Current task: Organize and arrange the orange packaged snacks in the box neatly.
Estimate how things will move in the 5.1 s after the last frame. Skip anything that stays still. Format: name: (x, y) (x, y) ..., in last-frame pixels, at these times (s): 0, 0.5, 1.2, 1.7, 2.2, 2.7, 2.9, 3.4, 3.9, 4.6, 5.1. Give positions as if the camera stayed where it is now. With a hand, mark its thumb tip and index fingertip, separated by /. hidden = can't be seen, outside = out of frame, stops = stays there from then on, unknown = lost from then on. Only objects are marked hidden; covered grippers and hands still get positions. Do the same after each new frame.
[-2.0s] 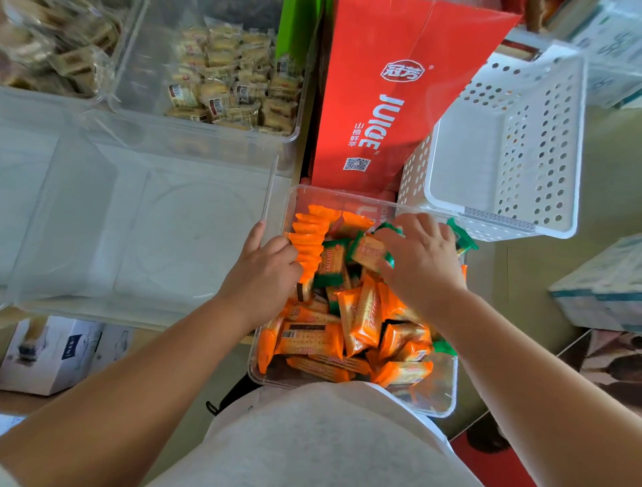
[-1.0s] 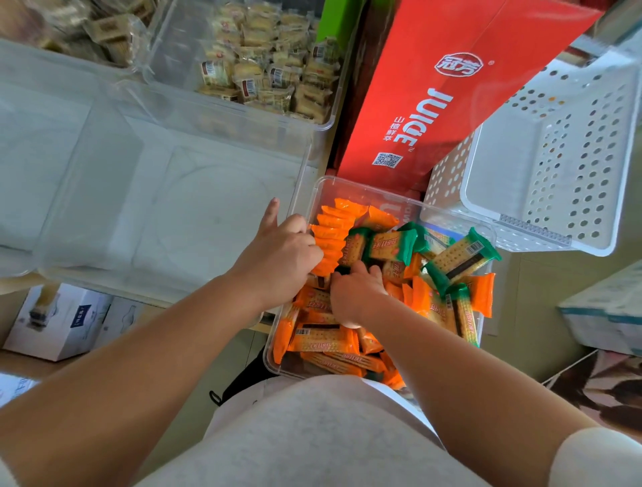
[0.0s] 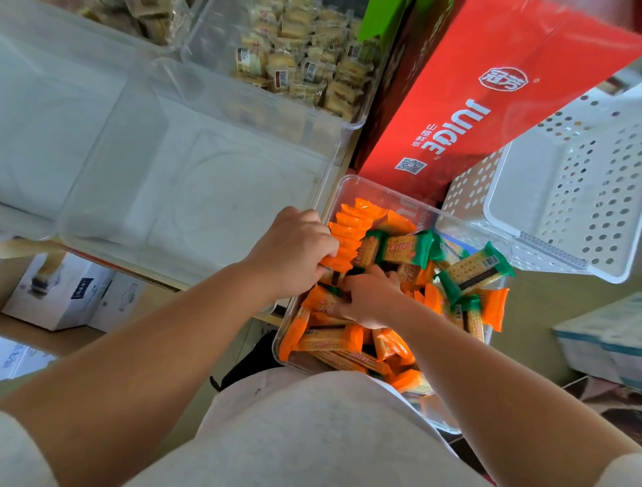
orange cracker packet: hidden (375, 301) (377, 282) (384, 300) (348, 298) (329, 293) hidden hidden hidden hidden hidden
left hand: (329, 264)/(327, 258) (320, 270)/(316, 270) (304, 329)/(298, 310) (325, 290)/(327, 293) (311, 285)/(313, 276) (314, 308)/(319, 298) (323, 291)/(315, 293) (337, 357)/(326, 326) (312, 314)/(322, 308) (330, 335)/(322, 321) (336, 346)/(337, 309)
right hand: (326, 305)/(347, 298) (372, 311)/(371, 286) (377, 288)/(380, 274) (379, 308)/(379, 289) (359, 313)/(353, 292) (339, 317)/(342, 303) (350, 356)/(359, 338) (349, 363)/(366, 342) (362, 350)/(372, 344) (358, 337)/(364, 323) (390, 300)/(382, 316)

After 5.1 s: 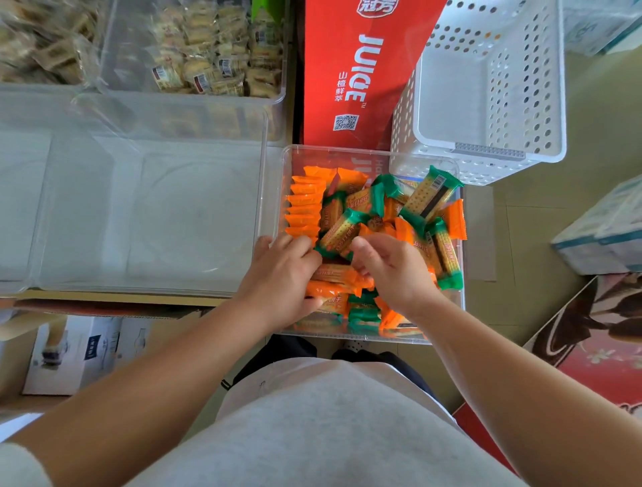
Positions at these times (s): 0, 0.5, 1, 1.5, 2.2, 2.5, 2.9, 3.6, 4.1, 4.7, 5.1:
orange cracker packet: (336, 275) (315, 229) (305, 232) (315, 250) (284, 222) (272, 232) (273, 237) (270, 240) (249, 250) (250, 250) (244, 252)
orange cracker packet: hidden hidden hidden (333, 285) (303, 238) (295, 242) (297, 241) (296, 247) (279, 251) (280, 252) (274, 252)
left hand: (323, 303)/(315, 270) (320, 266)/(298, 240) (313, 268)/(294, 232) (317, 281)/(305, 252) (313, 257)/(282, 214) (307, 259)/(278, 217) (308, 258)/(281, 218) (306, 265)/(280, 221) (292, 268)/(264, 229) (290, 268)/(264, 228) (285, 269)/(261, 231)
right hand: (352, 241)/(354, 260) (345, 307)/(329, 273) (339, 288)/(338, 280) (344, 283)/(345, 267) (339, 288)/(331, 291) (336, 297)/(336, 292) (318, 302)/(331, 293) (384, 276)/(393, 254) (340, 288)/(337, 291) (334, 298)/(327, 282) (325, 303)/(327, 292)

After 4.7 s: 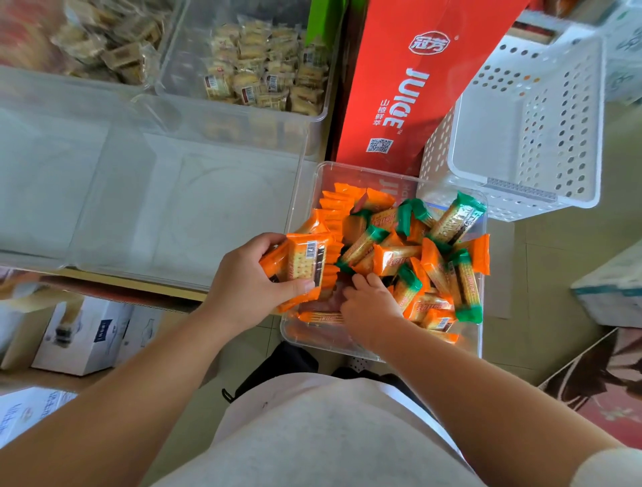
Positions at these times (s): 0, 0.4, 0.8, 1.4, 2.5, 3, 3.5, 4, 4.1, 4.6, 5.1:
orange cracker packet: (278, 257) (272, 257) (297, 267) (305, 269) (327, 297) hidden hidden hidden hidden hidden hidden
orange cracker packet: (306, 262) (301, 262) (317, 287) (330, 283) (378, 304) (392, 314) (386, 322) (383, 308) (379, 296) (393, 219) (403, 211)
left hand: (314, 279)/(294, 237) (310, 279)/(290, 240) (319, 307)/(303, 258) (338, 307)/(312, 259) (306, 309)/(309, 310) (328, 315)/(324, 304) (343, 328)/(330, 321) (297, 331)/(302, 295) (297, 329)/(307, 288) (345, 263)/(351, 226) (358, 237)/(358, 183)
right hand: (349, 313)/(343, 297) (340, 317)/(342, 307) (342, 282)/(349, 279) (346, 257)/(341, 230) (368, 302)/(369, 288) (386, 315)/(385, 300) (395, 315)/(387, 290) (388, 315)/(384, 303) (386, 306)/(383, 292) (412, 225)/(412, 213) (419, 215)/(418, 201)

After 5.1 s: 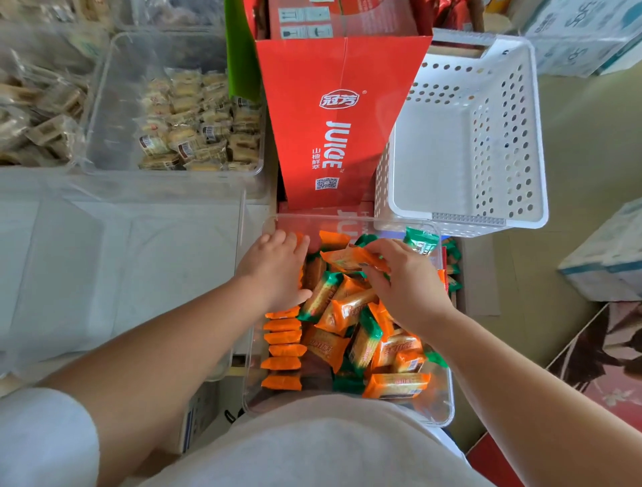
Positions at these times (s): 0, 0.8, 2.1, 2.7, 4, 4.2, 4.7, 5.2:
orange cracker packet: (351, 260) (393, 263) (402, 266) (407, 269) (389, 267) (346, 252) (322, 273) (321, 274)
pair of green cracker packets: hidden hidden (321, 310) (327, 312) (300, 293) (263, 281) (267, 287) (264, 281)
left hand: (315, 286)/(308, 228) (343, 290)/(321, 247) (336, 297)/(345, 258) (355, 303)/(356, 270) (317, 273)/(308, 261) (270, 258)/(262, 249) (270, 261)/(257, 252) (267, 256)/(258, 251)
right hand: (368, 263)/(365, 247) (407, 271)/(408, 257) (417, 270)/(415, 255) (423, 270)/(420, 254) (404, 265)/(402, 251) (357, 251)/(354, 238) (331, 271)/(337, 261) (328, 277)/(334, 262)

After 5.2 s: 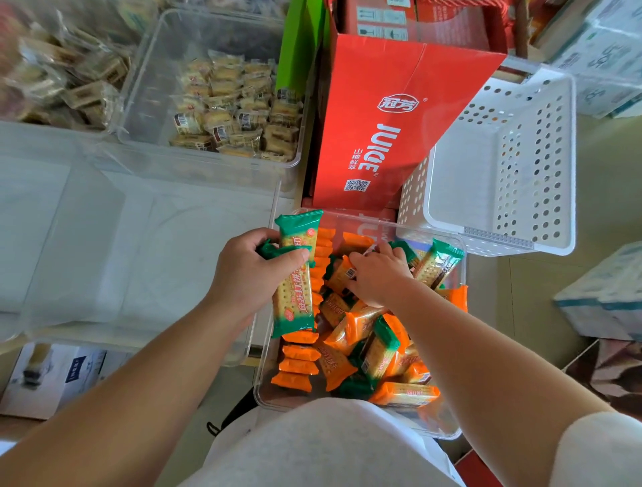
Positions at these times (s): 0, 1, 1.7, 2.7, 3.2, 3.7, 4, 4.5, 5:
orange cracker packet: (343, 274) (333, 262) (320, 268) (346, 251) stops
pair of green cracker packets: (294, 273) (296, 267) (300, 254) (301, 222) (307, 234) (315, 263) (331, 267) (344, 350) (348, 356)
orange cracker packet: hidden hidden hidden hidden (353, 282) (346, 261) stops
left hand: (301, 248)/(292, 242) (278, 238)/(273, 232) (286, 240)/(282, 235) (292, 238)/(287, 234) (296, 243)/(290, 236) (296, 255)/(290, 250) (298, 256)/(302, 250) (333, 316)/(313, 298) (317, 310)/(357, 294)
right hand: (347, 278)/(353, 264) (337, 271)/(348, 271) (322, 273)/(317, 271) (354, 253)/(367, 241) (362, 283)/(351, 270) (344, 261)/(357, 251) (345, 262)/(356, 247) (366, 316)/(368, 300) (363, 331)/(353, 279)

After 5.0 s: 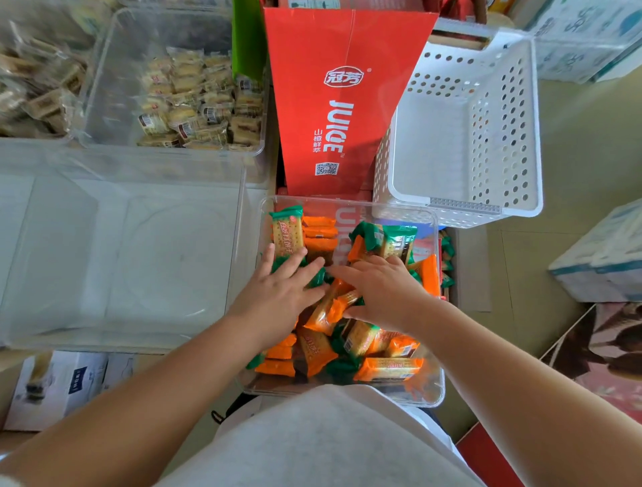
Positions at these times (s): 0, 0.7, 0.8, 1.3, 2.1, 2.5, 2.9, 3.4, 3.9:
pair of green cracker packets: (281, 319) (276, 307) (276, 307) (276, 307) (276, 307) (276, 307) (276, 307) (286, 316) hidden
orange cracker packet: (326, 309) (326, 285) (328, 283) (312, 283) (273, 250) (278, 257) (312, 259) (362, 254) (323, 265)
orange cracker packet: (343, 304) (355, 277) (355, 279) (355, 246) (318, 260) (315, 260) (318, 257) (323, 252) (323, 252)
left hand: (293, 294)/(332, 274) (322, 299)/(310, 279) (323, 301)/(306, 285) (311, 289)/(302, 285) (281, 253)/(264, 239) (284, 263)/(269, 236) (317, 256)/(311, 233) (332, 319)/(339, 273) (318, 330)/(316, 315)
right hand: (340, 310)/(327, 260) (340, 287)/(332, 260) (339, 286)/(332, 264) (351, 238)/(356, 221) (333, 258)/(327, 255) (320, 262)/(323, 252) (323, 249)/(327, 217) (368, 255)/(363, 238) (333, 264)/(334, 255)

